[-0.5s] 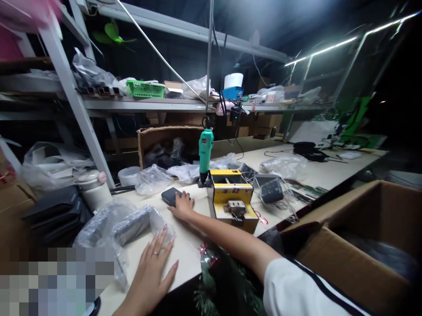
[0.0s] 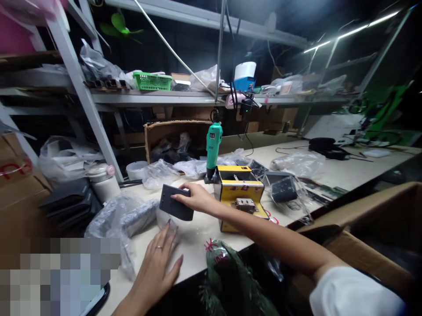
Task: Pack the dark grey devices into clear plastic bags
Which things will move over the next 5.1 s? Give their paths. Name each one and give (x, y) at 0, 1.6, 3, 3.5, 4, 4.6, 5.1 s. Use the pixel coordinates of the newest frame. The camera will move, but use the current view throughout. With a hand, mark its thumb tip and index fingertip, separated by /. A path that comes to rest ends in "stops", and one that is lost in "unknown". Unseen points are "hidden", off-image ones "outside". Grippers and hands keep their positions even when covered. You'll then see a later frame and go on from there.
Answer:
flat dark grey plastic panel: (177, 203) hidden hidden (183, 212) stops
clear plastic bag: (160, 175) (179, 214) (193, 232) (143, 215) (117, 198) (112, 197) (145, 206)
dark grey device with clear sides: (285, 190) (285, 190) (282, 192) (256, 163) (171, 225) (135, 240) (143, 244)
left hand: (176, 256)/(176, 230) (162, 221)/(148, 202) (175, 226)/(183, 246) (135, 211)/(144, 210) (89, 207)/(99, 194) (70, 204)/(83, 193) (111, 204)/(114, 195)
right hand: (172, 197)/(176, 196) (182, 168)/(172, 171) (266, 169)/(281, 171) (245, 151)/(236, 137) (169, 211)/(163, 203) (160, 227)/(148, 218) (145, 253)/(136, 220)

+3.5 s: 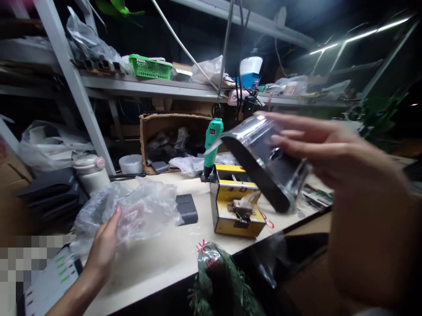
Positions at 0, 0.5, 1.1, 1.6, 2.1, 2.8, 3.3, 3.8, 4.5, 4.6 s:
clear plastic bag: (135, 211) (100, 193) (89, 193) (127, 205) (142, 224) (153, 246) (158, 229) (150, 249) (155, 251) (156, 250)
dark grey device with clear sides: (264, 162) (159, 225) (119, 240) (129, 244) (133, 245) (140, 247) (140, 247) (156, 235) (147, 241) (144, 240)
left hand: (124, 207)/(135, 206) (68, 202)/(82, 187) (41, 198)/(60, 185) (92, 200)/(98, 189) (109, 221)/(118, 217) (119, 217)/(115, 205) (121, 218)/(111, 202) (126, 221)/(122, 199) (138, 252)/(148, 239) (130, 249)/(141, 226)
right hand: (251, 148)/(242, 132) (163, 209)/(157, 200) (152, 225)/(139, 215) (134, 252)/(126, 216) unknown

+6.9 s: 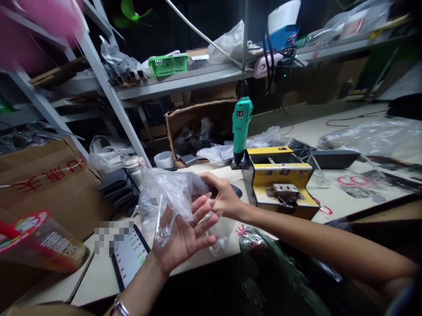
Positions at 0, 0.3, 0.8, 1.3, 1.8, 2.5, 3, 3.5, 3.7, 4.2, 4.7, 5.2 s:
clear plastic bag: (181, 200) (186, 199) (200, 221) (200, 227) (206, 218) (185, 216) (188, 222) (182, 233) (182, 233) (182, 220) (175, 192) (182, 191)
dark grey device with clear sides: (196, 187) (198, 185) (198, 211) (197, 219) (201, 207) (186, 204) (192, 212) (185, 227) (185, 227) (184, 218) (179, 192) (186, 188)
bagged dark grey device: (175, 186) (175, 186) (175, 186) (175, 186) (175, 186) (175, 186) (175, 186) (175, 186) (175, 186) (175, 186) (164, 183) (166, 185)
left hand: (173, 198)/(202, 200) (184, 218)/(184, 219) (173, 237)/(183, 233) (178, 213)/(178, 198) (204, 212)/(203, 204) (188, 210)/(184, 202) (184, 221)/(192, 211) (201, 229)/(199, 201) (223, 272)/(231, 244) (224, 280)/(236, 252) (224, 278)/(235, 252) (223, 265)/(236, 252)
right hand: (200, 197)/(193, 183) (201, 193)/(197, 179) (207, 215)/(193, 204) (202, 229)/(185, 204) (195, 258)/(199, 270) (207, 210)/(206, 212) (203, 211)/(206, 213) (200, 178)/(198, 178) (189, 195)/(186, 186) (192, 219)/(187, 212) (187, 196)/(180, 187) (192, 171)/(184, 152)

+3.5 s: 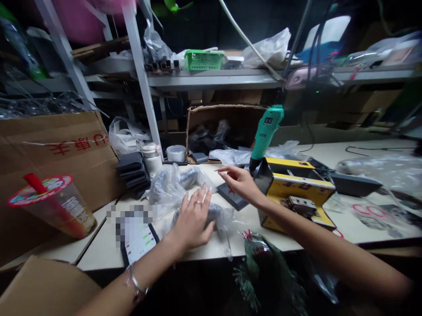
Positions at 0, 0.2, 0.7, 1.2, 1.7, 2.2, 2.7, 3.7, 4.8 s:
clear plastic bag: (204, 221) (204, 221) (192, 212) (185, 185) (191, 186) stops
dark grey device with clear sides: (201, 217) (201, 217) (194, 210) (190, 185) (199, 183) stops
dark grey device with clear sides: (319, 169) (319, 169) (319, 169) (319, 169) (319, 169) (319, 169) (331, 148) (205, 204) (205, 204)
bagged dark grey device: (187, 179) (187, 179) (187, 179) (176, 173) (176, 177) stops
left hand: (212, 223)/(213, 196) (228, 268)/(242, 243) (224, 277)/(242, 253) (225, 275)/(241, 253) (226, 262)/(241, 253) (229, 261)/(242, 253) (227, 264)/(242, 253) (226, 278)/(236, 266) (226, 274)/(233, 265)
right hand: (219, 175)/(215, 175) (209, 188)/(204, 179) (201, 213)/(197, 205) (197, 191)/(191, 181) (211, 167)/(206, 146) unknown

